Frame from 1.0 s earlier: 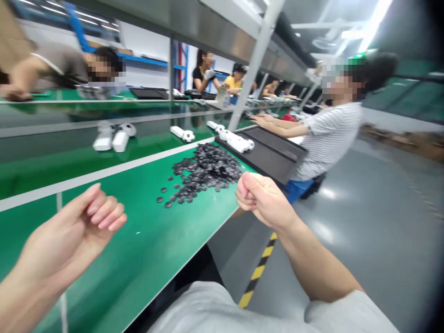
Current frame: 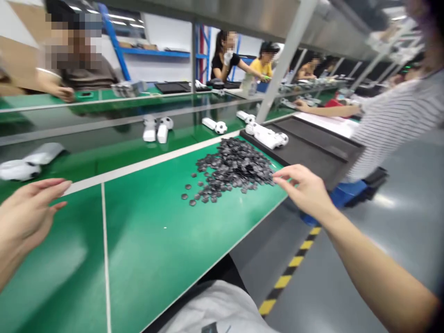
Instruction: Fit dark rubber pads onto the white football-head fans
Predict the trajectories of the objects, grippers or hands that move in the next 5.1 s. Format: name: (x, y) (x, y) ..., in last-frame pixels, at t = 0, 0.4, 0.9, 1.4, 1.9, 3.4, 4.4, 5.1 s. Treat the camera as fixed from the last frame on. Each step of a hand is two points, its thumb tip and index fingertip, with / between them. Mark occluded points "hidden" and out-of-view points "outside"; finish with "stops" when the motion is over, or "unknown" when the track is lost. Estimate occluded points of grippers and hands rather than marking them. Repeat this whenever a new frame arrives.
white football-head fan: (31, 163) (31, 163) (59, 158) (116, 201) (127, 208) (152, 204) (146, 210) (145, 210)
dark rubber pad: hidden hidden hidden hidden (158, 208) (179, 203) hidden hidden
dark rubber pad: hidden hidden hidden hidden hidden (181, 185) (176, 205) (174, 209)
left hand: (61, 186)/(56, 184) (53, 188)/(29, 184) (73, 171)/(50, 156) (127, 224)/(118, 197) (137, 234)/(134, 206) (171, 227)/(167, 198) (180, 219)/(169, 197) (177, 213)/(169, 197)
right hand: (277, 180)/(275, 179) (189, 192)/(184, 189) (186, 201)/(181, 201) (184, 200)/(183, 201) (162, 210)/(159, 212) (183, 188)/(180, 186) (180, 207)/(177, 207) (177, 210)/(179, 208)

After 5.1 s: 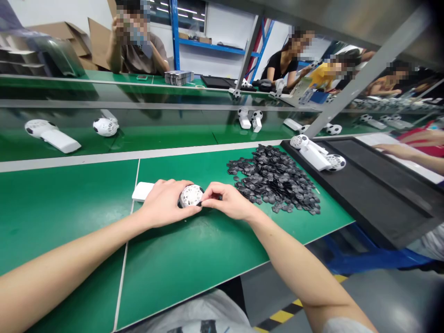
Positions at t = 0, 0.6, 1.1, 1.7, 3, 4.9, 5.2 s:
white football-head fan: (173, 194) (178, 193) (174, 198) (180, 199) (180, 189) (227, 112) (227, 112)
white football-head fan: (106, 124) (106, 124) (106, 124) (106, 124) (106, 124) (198, 200) (192, 191)
dark rubber pad: (200, 203) (200, 204) (197, 189) hidden hidden hidden hidden
left hand: (201, 207)/(195, 189) (198, 210)/(195, 186) (194, 201)/(186, 182) (202, 201)/(193, 178) (193, 201)/(201, 180) (182, 211)/(193, 195) (194, 201)/(183, 191)
right hand: (202, 204)/(205, 204) (211, 190)/(213, 190) (214, 199)/(216, 203) (210, 196)/(200, 196) (209, 192)/(209, 181) (225, 191)/(215, 186) (227, 180)/(223, 179)

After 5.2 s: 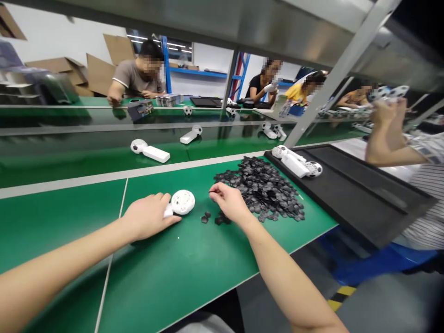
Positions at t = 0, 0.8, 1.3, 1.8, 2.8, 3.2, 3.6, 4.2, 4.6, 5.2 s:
white football-head fan: (173, 206) (172, 205) (174, 205) (175, 205) (172, 200) (171, 200) (169, 201) (168, 200) (171, 199) (179, 198)
dark rubber pad: hidden hidden hidden hidden (204, 219) (204, 219) (204, 219) (202, 220) (201, 220) (198, 205)
left hand: (181, 217)/(170, 207) (188, 214)/(185, 191) (189, 213)/(186, 191) (188, 213)/(185, 190) (171, 204)/(191, 193) (171, 206)/(190, 192) (186, 223)/(191, 192) (193, 215)/(189, 196) (190, 219)/(189, 195) (178, 221)/(192, 202)
right hand: (212, 193)/(209, 192) (187, 211)/(191, 201) (186, 211)/(191, 196) (186, 212)/(190, 196) (207, 212)/(206, 213) (206, 213)/(204, 214) (201, 202)/(195, 204) (189, 210)/(193, 207) (202, 223)/(202, 217) (201, 208)/(195, 206)

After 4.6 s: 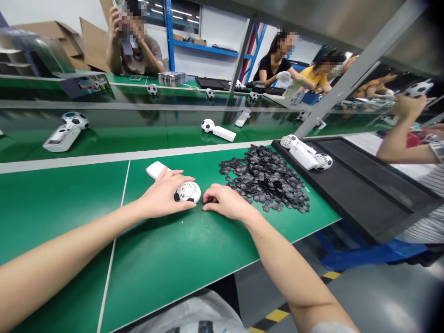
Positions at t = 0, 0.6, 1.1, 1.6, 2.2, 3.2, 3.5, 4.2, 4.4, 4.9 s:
white football-head fan: (176, 184) (184, 184) (185, 183) (185, 183) (186, 183) (186, 183) (185, 183) (187, 184) (186, 185) (192, 190)
dark rubber pad: (204, 206) (202, 192) (189, 203) (188, 202) (188, 202) (191, 203) (189, 202) (185, 205) (184, 205) hidden
left hand: (194, 205)/(193, 181) (182, 206)/(196, 187) (189, 209)/(199, 188) (189, 208)/(198, 186) (188, 207)/(199, 187) (190, 210)/(199, 187) (191, 208)/(199, 188) (186, 211)/(200, 187) (189, 211)/(192, 187) (183, 210)/(188, 191)
right hand: (205, 208)/(205, 203) (206, 194)/(199, 192) (192, 204)/(189, 206) (190, 202)/(192, 201) (189, 204)/(193, 202) (194, 203)/(190, 206) (190, 202)/(194, 202) (226, 178)/(227, 180) (227, 181)/(226, 179) (219, 180)/(220, 181)

